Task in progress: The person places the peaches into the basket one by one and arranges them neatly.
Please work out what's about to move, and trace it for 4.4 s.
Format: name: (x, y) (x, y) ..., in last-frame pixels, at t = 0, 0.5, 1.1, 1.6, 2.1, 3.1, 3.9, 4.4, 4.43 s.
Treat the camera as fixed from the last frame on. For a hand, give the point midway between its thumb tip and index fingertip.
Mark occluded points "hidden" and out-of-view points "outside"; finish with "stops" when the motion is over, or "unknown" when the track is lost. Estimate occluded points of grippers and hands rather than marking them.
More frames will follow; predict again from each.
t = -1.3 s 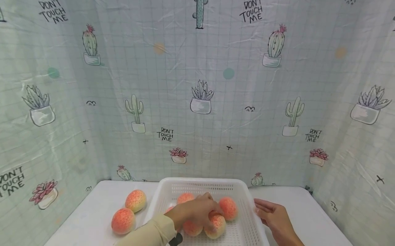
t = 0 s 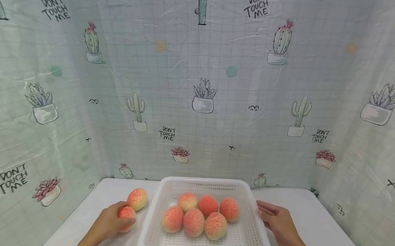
red-orange peach: (127, 219) (126, 218) (128, 213) (135, 209) (146, 210) (167, 219) (175, 229) (176, 233) (176, 233)
left hand: (130, 213) (129, 212) (131, 209) (139, 204) (150, 205) (171, 216) (179, 226) (180, 235) (180, 236)

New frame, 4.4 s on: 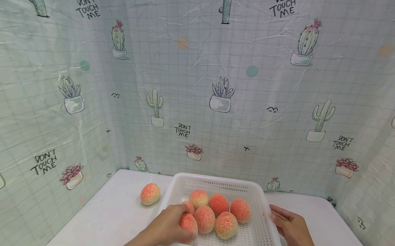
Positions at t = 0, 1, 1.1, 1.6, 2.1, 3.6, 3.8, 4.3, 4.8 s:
yellow-orange peach: (150, 194) (150, 194) (150, 194) (150, 194) (150, 194) (147, 191) (148, 191) (157, 194) (170, 199)
left hand: (191, 231) (193, 236) (193, 236) (193, 233) (150, 186) (150, 189) (151, 189) (161, 191) (176, 198)

